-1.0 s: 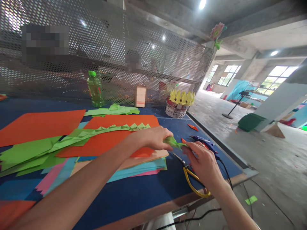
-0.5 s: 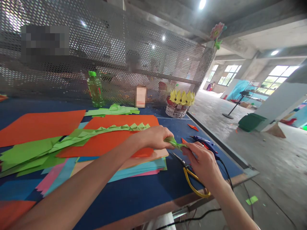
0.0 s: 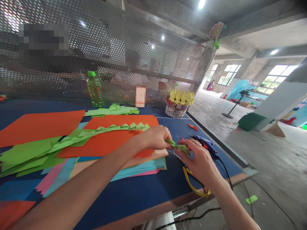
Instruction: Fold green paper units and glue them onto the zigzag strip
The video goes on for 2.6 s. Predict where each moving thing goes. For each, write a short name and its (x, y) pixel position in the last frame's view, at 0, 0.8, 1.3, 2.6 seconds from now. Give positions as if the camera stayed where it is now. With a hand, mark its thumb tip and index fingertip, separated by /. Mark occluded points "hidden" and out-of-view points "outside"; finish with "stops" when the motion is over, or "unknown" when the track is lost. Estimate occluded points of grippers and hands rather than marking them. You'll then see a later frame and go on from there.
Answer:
left hand: (175, 147)/(172, 144) (173, 154)/(171, 149) (175, 147)/(173, 143) (171, 140)/(171, 135)
right hand: (178, 150)/(177, 147) (178, 147)/(176, 149) (178, 146)/(175, 147) (181, 151)/(185, 139)

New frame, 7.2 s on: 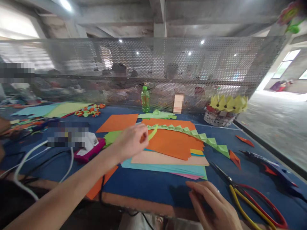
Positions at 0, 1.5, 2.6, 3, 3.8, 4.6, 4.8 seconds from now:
green paper square: (152, 134) (182, 178) (182, 177) (182, 176) (183, 175) (170, 184) (168, 184)
left hand: (146, 139)/(145, 140) (141, 137)/(142, 130) (174, 136)/(174, 130) (185, 139)/(187, 131) (210, 152)/(210, 140) (167, 192)/(172, 184) (161, 197)/(168, 195)
right hand: (194, 196)/(188, 186) (194, 192)/(189, 191) (193, 191)/(188, 192) (193, 190)/(188, 192) (194, 188)/(189, 190) (179, 199)/(175, 201) (181, 200)/(176, 204)

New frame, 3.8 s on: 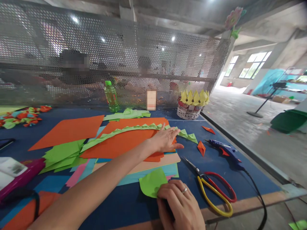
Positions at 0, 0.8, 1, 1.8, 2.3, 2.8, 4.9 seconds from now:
green paper square: (153, 183) (136, 201) (136, 201) (136, 196) (135, 208) (132, 202) (138, 200)
left hand: (181, 147)/(182, 135) (131, 218)/(137, 204) (126, 223)/(134, 217) (120, 214)/(128, 217) outside (118, 207)/(121, 196) unknown
right hand: (165, 195)/(159, 200) (149, 215)/(144, 220) (151, 214)/(144, 223) (143, 213)/(143, 213) (146, 224)/outside (147, 200)/(148, 205) (149, 200)/(154, 175)

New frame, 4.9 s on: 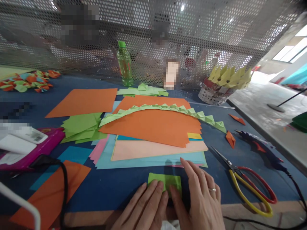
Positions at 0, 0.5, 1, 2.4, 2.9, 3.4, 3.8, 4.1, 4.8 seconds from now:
green paper square: (165, 183) (164, 186) (163, 186) (157, 190) (159, 190) (157, 184) (155, 183) (155, 182) (157, 181)
right hand: (176, 185)/(182, 162) (181, 186)/(185, 161) (169, 183)/(174, 158) (176, 191)/(164, 195) (179, 195)/(170, 203) (164, 204)/(163, 207) (166, 196)/(169, 202) (166, 195)/(170, 202) (167, 194)/(171, 194)

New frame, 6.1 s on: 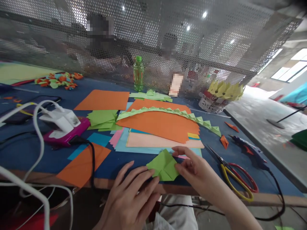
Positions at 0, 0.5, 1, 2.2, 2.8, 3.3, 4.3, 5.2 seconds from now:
green paper square: (164, 167) (164, 168) (167, 173) (168, 171) (167, 169) (165, 168) (165, 167) (167, 168)
left hand: (156, 188)/(162, 180) (156, 188)/(162, 180) (160, 199)/(169, 193) (158, 195)/(167, 186) (156, 197)/(166, 188) (157, 191)/(165, 187) (163, 190)/(169, 183) (163, 191)/(167, 185)
right hand: (178, 163)/(173, 152) (186, 166)/(171, 167) (183, 195)/(173, 188) (177, 188)/(175, 190) (175, 177)/(175, 183) (174, 174)/(174, 179) (172, 175)/(174, 179) (175, 176)/(174, 170)

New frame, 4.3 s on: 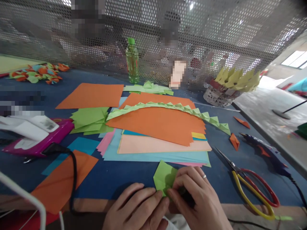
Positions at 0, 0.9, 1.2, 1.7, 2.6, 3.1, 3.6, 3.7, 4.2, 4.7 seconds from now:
green paper square: (165, 178) (168, 179) (169, 181) (170, 182) (177, 190) (173, 185) (172, 183) (172, 182) (172, 180) (174, 182)
left hand: (163, 211)/(169, 200) (163, 212)/(168, 202) (161, 216)/(166, 205) (162, 214)/(170, 206) (153, 214)/(174, 200) (151, 217)/(170, 204) (157, 213)/(172, 205) (157, 213)/(172, 204) (160, 211)/(174, 202) (166, 215)/(175, 203)
right hand: (173, 187)/(176, 194) (177, 188)/(176, 183) (182, 188)/(175, 178) (181, 177)/(175, 166) (191, 205)/(180, 201) (179, 195)/(184, 201) (180, 190)/(184, 197) (181, 190)/(185, 197) (181, 190)/(185, 197) (187, 186)/(186, 186)

